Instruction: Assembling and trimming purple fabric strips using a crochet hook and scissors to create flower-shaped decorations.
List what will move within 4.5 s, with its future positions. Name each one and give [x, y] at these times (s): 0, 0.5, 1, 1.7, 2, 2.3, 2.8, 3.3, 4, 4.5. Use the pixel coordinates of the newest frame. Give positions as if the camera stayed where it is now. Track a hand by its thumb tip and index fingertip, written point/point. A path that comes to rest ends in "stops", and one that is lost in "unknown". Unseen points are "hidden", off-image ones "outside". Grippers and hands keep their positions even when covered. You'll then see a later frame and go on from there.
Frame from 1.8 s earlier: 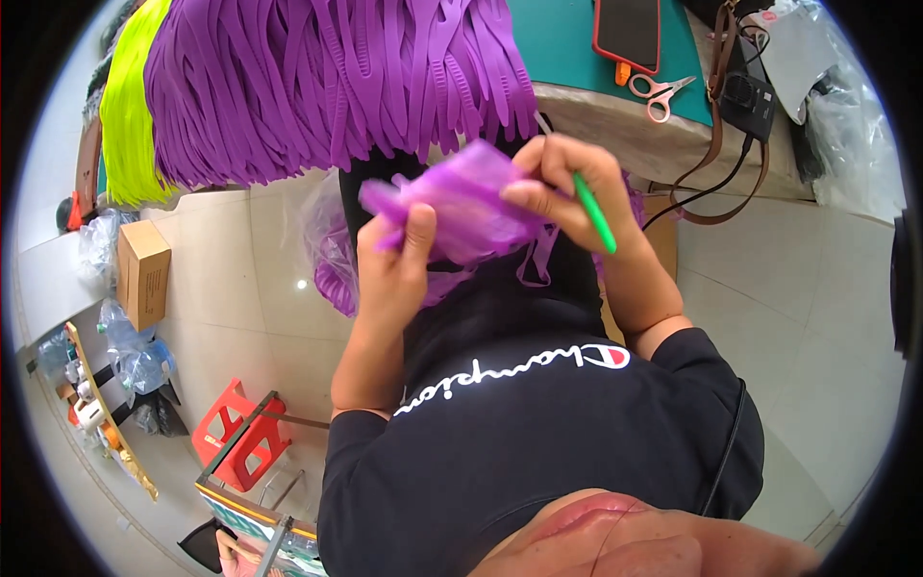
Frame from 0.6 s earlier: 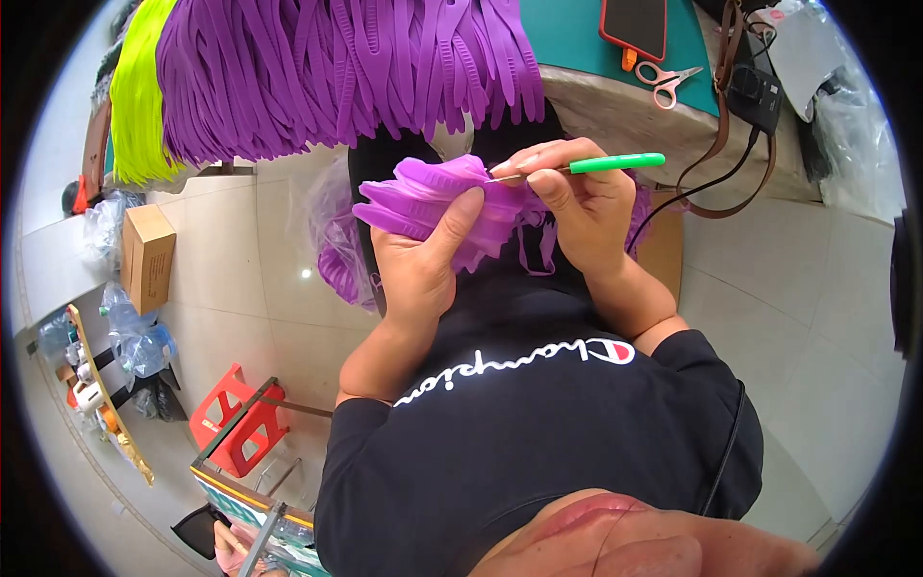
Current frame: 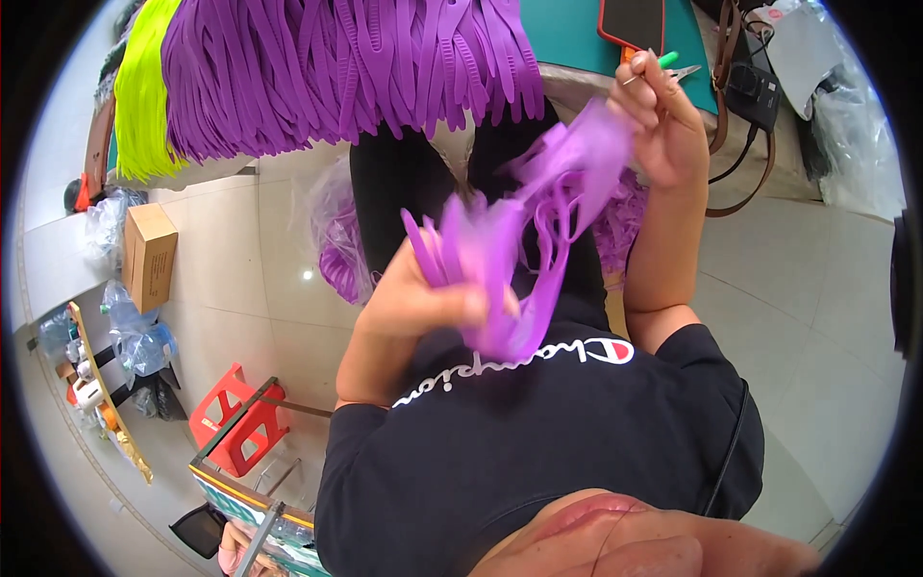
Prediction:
green-handled hook tool: [658, 65] [559, 248] [568, 200] [604, 218] [620, 227] [636, 236] [575, 238] [626, 141] [543, 280] [585, 183]
bunch of joined purple strips: [490, 260] [435, 204] [442, 203] [427, 208] [373, 218] [417, 220] [426, 225] [449, 257] [434, 215] [448, 214]
single purple strip: hidden hidden hidden [678, 210] [755, 219] [558, 283] [513, 257] [668, 202] [609, 227] [563, 245]
left hand: [483, 322]/[495, 301] [458, 182]/[463, 179] [467, 188]/[466, 190] [351, 181]/[312, 159] [304, 209]/[278, 197] [443, 212]/[436, 182] [466, 219]/[461, 191] [472, 263]/[479, 245] [456, 196]/[459, 202] [478, 210]/[473, 187]
right hand: [659, 63]/[640, 63] [504, 222]/[505, 207] [532, 195]/[534, 193] [805, 214]/[795, 212] [858, 262]/[852, 251] [681, 212]/[612, 245] [557, 216]/[535, 247] [631, 92]/[641, 173] [486, 264]/[508, 252] [530, 172]/[553, 200]

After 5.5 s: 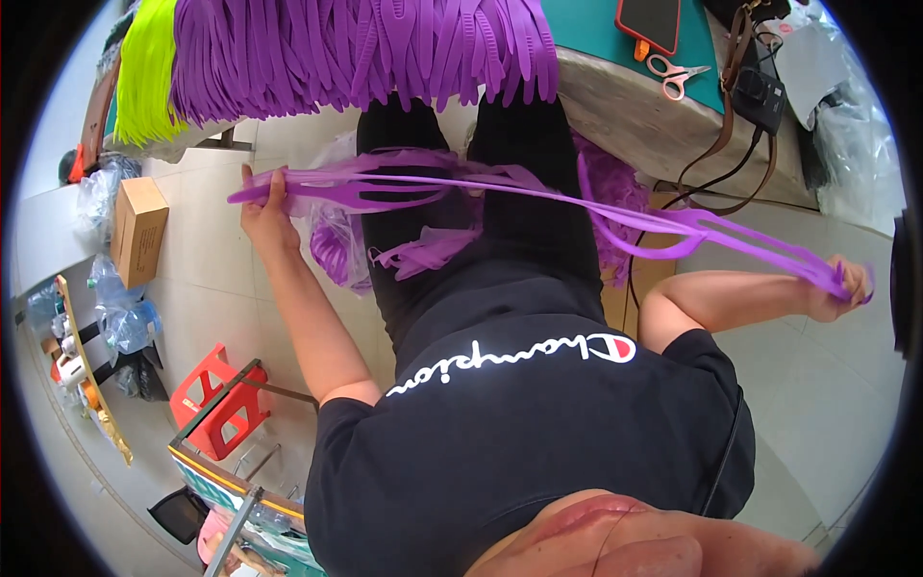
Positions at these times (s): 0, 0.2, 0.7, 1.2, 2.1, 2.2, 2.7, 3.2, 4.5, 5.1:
green-handled hook tool: hidden hidden hidden [835, 241] [661, 207] [654, 207] [632, 195] [767, 123] [682, 83] [688, 96]
small pink scissors: [676, 74] [676, 74] [676, 74] [676, 74] [676, 74] [676, 74] [676, 74] [676, 74] [676, 74] [692, 86]
bunch of joined purple strips: [332, 189] [343, 177] [360, 177] [542, 184] [495, 173] [504, 178] [488, 194] [478, 238] [461, 204] [469, 176]
single purple strip: [750, 248] [760, 217] [757, 202] [749, 212] [603, 258] [616, 244] [591, 231] [665, 174] hidden hidden
single purple strip: [685, 224] [706, 192] [678, 203] [707, 184] [567, 218] [570, 204] [547, 226] [511, 248] [499, 217] [533, 153]
left hand: [282, 176]/[252, 171] [268, 188]/[247, 189] [300, 165]/[302, 128] [592, 223]/[594, 182] [517, 180]/[532, 188] [523, 190]/[537, 196] [532, 228]/[515, 201] [495, 249]/[496, 242] [483, 235]/[475, 236] [533, 188]/[530, 175]
right hand: [860, 298]/[856, 295] [858, 269]/[854, 265] [842, 223]/[837, 229] [839, 186]/[836, 194] [595, 210]/[644, 202] [589, 212]/[641, 205] [596, 180]/[595, 194] [768, 62]/[723, 122] [672, 73]/[689, 84] [685, 96]/[701, 90]

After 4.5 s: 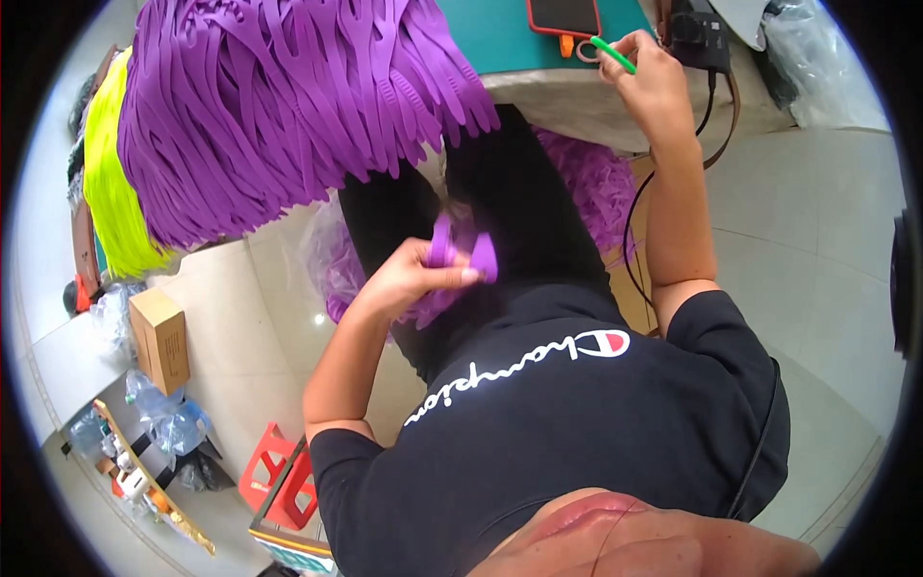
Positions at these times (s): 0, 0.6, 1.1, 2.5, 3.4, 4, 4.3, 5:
green-handled hook tool: [617, 58] [628, 68] [632, 177] [595, 205] [634, 167] [543, 65] [356, 103] [252, 48]
small pink scissors: [603, 50] [628, 57] [582, 194] [558, 247] [591, 167] [630, 39] stops
bunch of joined purple strips: [444, 257] [437, 244] [433, 229] [441, 245] [449, 249] [434, 262] [374, 290] [369, 296]
single purple strip: [483, 257] [489, 201] [487, 189] [493, 207] [498, 210] [495, 238] [410, 216] [273, 118]
left hand: [474, 280]/[467, 282] [499, 234]/[494, 222] [465, 214]/[474, 196] [491, 251]/[491, 216] [501, 255]/[500, 220] [502, 271]/[512, 259] [427, 285]/[434, 250] [392, 302]/[361, 238]
right hand: [603, 52]/[625, 55] [625, 71]/[638, 57] [621, 221]/[577, 214] [593, 269]/[560, 257] [608, 204]/[573, 177] [574, 83]/[569, 96] [347, 160]/[328, 163] [244, 78]/[267, 64]

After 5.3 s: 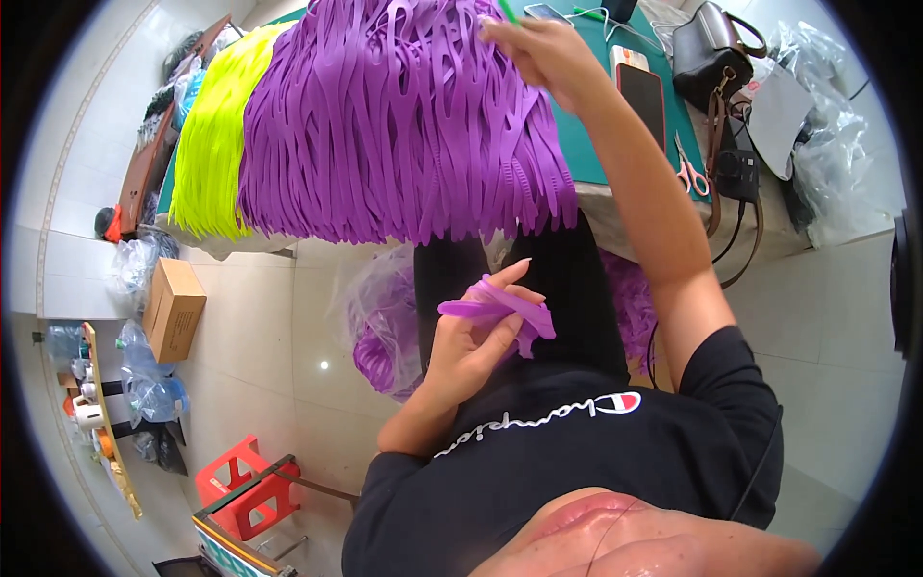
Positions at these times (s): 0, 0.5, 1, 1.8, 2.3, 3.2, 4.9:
green-handled hook tool: [509, 14] hidden hidden [597, 269] [622, 244] [626, 223] [597, 286]
bunch of joined purple strips: [502, 310] [473, 313] [494, 309] [528, 304] [523, 276] [537, 303] [528, 285]
single purple strip: [487, 108] [419, 100] hidden hidden hidden hidden hidden
left hand: [523, 321]/[522, 266] [494, 320]/[496, 274] [504, 322]/[506, 275] [554, 317]/[540, 268] [517, 275]/[526, 265] [548, 304]/[536, 267] [543, 291]/[513, 244]
right hand: [494, 29]/[495, 51] outside/[439, 11] outside [577, 308]/[578, 271] [603, 242]/[582, 260] [605, 222]/[596, 230] [566, 282]/[594, 282]

